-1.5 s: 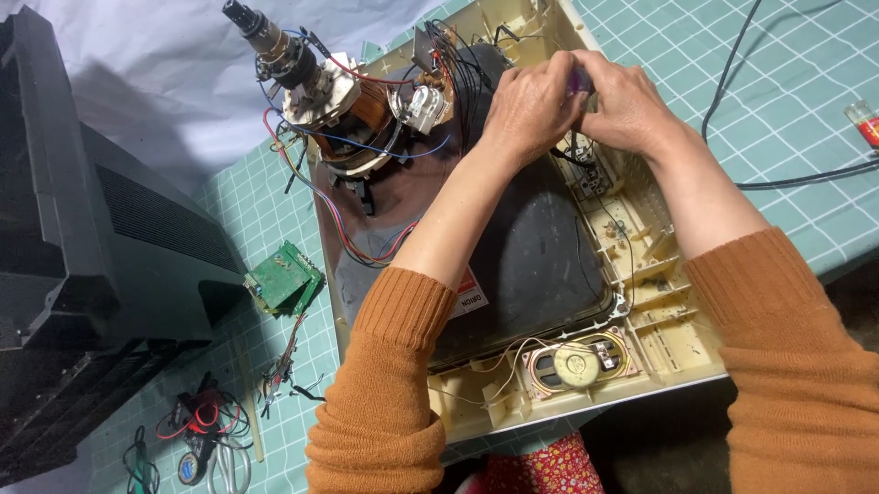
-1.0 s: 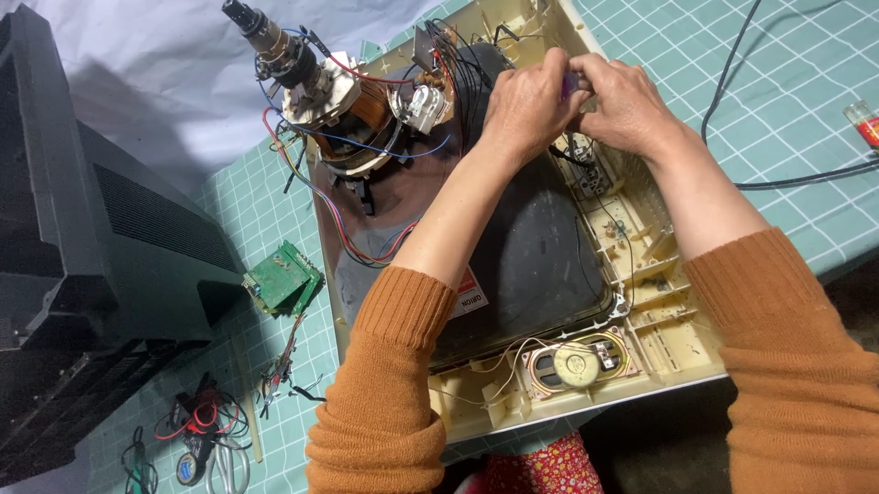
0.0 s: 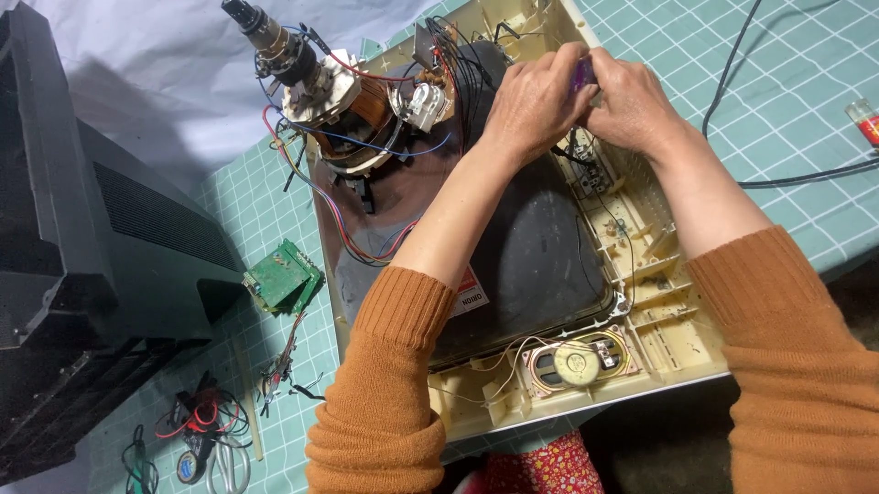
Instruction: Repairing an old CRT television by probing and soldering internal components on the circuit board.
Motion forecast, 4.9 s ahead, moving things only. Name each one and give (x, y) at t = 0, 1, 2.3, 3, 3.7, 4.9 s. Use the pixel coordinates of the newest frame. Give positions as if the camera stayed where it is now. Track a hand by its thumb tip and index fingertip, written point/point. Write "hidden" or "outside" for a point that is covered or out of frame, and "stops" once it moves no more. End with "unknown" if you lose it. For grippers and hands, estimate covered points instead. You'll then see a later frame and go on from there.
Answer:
purple-handled screwdriver: (581, 78) (599, 76) (522, 492) outside outside outside
left hand: (591, 89)/(580, 58) (412, 401)/(415, 386) outside/(372, 467) outside/(373, 491) outside outside
right hand: (595, 105)/(580, 73) (590, 72)/(617, 32) outside/(570, 490) outside outside outside/(464, 493)

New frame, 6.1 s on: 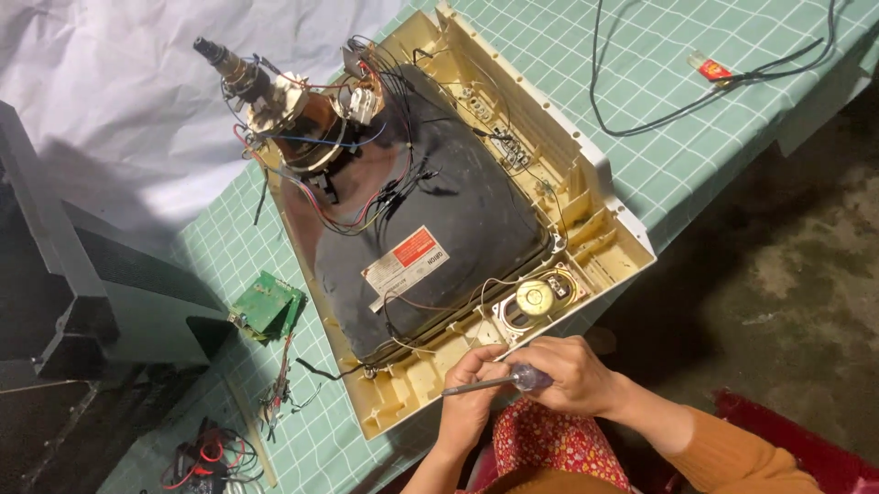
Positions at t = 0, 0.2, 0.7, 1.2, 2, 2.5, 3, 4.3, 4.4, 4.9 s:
purple-handled screwdriver: (511, 379) (541, 362) (716, 21) (682, 50) (630, 1) (526, 92) (511, 114) (509, 118) (508, 118) hidden
left hand: (507, 367)/(509, 349) (522, 349)/(528, 332) (531, 336)/(525, 316) (534, 337)/(529, 320) (537, 334)/(532, 322) stops
right hand: (512, 376)/(508, 361) (540, 354)/(538, 347) (704, 49)/(714, 65) (687, 73)/(696, 79) (606, 33)/(620, 13) (532, 100)/(545, 92) (546, 98)/(539, 120) (544, 108)/(542, 129) (544, 106)/(543, 129) (538, 109)/(536, 126)

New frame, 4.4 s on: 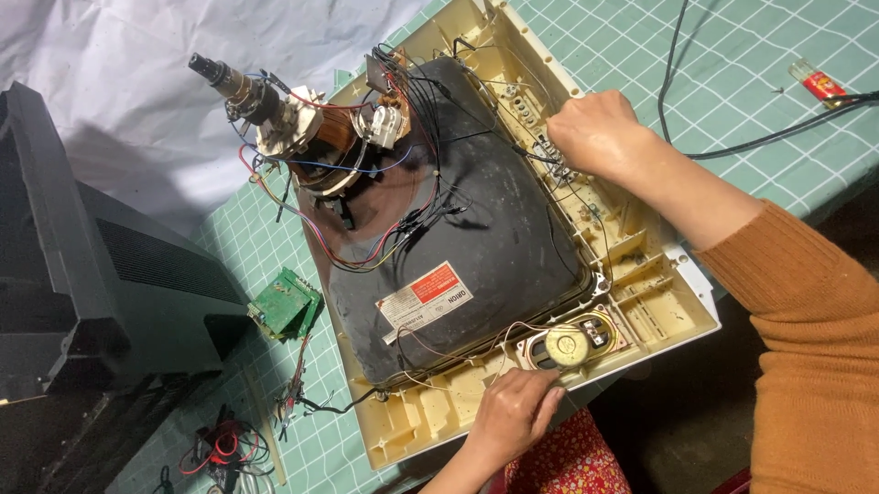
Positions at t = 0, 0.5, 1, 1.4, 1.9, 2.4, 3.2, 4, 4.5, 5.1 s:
purple-handled screwdriver: (552, 140) hidden hidden hidden (539, 121) (551, 112) (546, 115) (557, 117) stops
left hand: (561, 391)/(559, 377) (563, 392)/(560, 378) (561, 391)/(558, 378) (560, 392)/(557, 377) (560, 391)/(557, 378) (562, 391)/(559, 378) (577, 286)/(579, 254) (544, 116)/(544, 119) (551, 104)/(537, 107) (544, 104)/(536, 105)
right hand: (597, 129)/(593, 157) (589, 131)/(585, 151) (582, 140)/(580, 153) (530, 122)/(553, 101) (538, 136)/(534, 120) (539, 116)/(550, 104) (533, 148)/(538, 115) (542, 138)/(553, 130) (532, 143)/(551, 134) (546, 137)/(553, 133)

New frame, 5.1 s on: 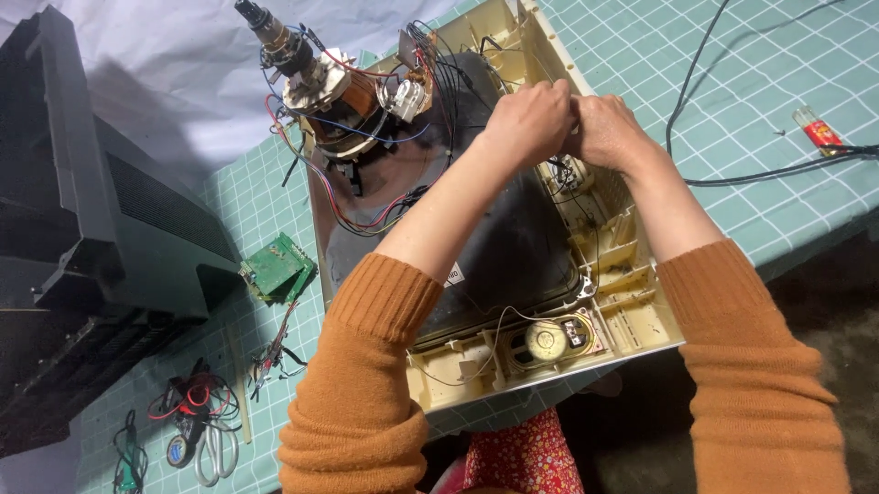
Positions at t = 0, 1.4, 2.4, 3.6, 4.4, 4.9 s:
left hand: (560, 107)/(553, 107) (566, 105)/(546, 104) (564, 106)/(546, 105) (573, 103)/(546, 105) (571, 118)/(550, 101) (553, 124)/(548, 105)

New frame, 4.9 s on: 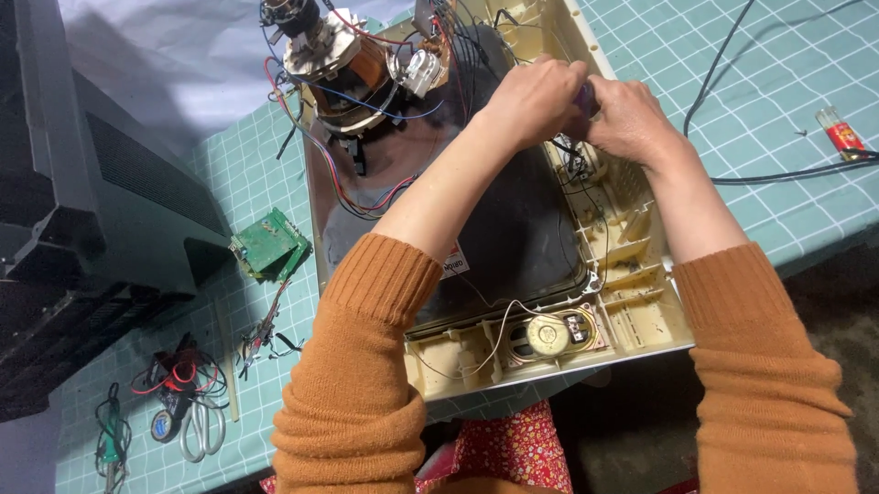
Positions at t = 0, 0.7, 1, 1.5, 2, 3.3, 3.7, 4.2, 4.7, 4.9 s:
left hand: (573, 108)/(570, 87) (588, 93)/(566, 93) (581, 98)/(578, 84) (577, 103)/(570, 83) (593, 97)/(575, 79) (578, 105)/(576, 83) (574, 102)/(576, 86) (574, 107)/(571, 90) (578, 99)/(568, 87) (591, 96)/(568, 79)

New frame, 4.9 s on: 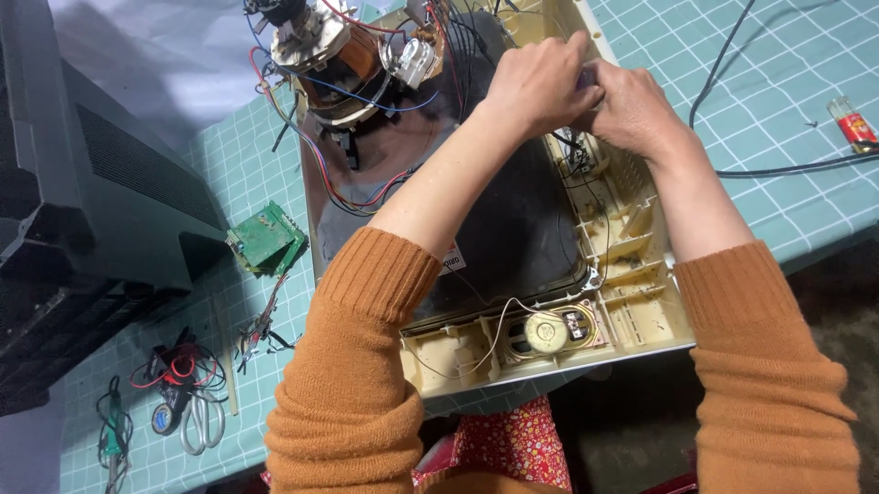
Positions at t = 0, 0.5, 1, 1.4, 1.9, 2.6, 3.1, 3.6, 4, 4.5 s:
left hand: (594, 85)/(571, 67) (589, 89)/(583, 71) (579, 85)/(573, 74) (572, 93)/(570, 72) (587, 82)/(561, 76) (583, 89)/(572, 67) (579, 87)/(576, 71) (582, 92)/(572, 71) (586, 95)/(570, 72) (590, 88)/(565, 73)

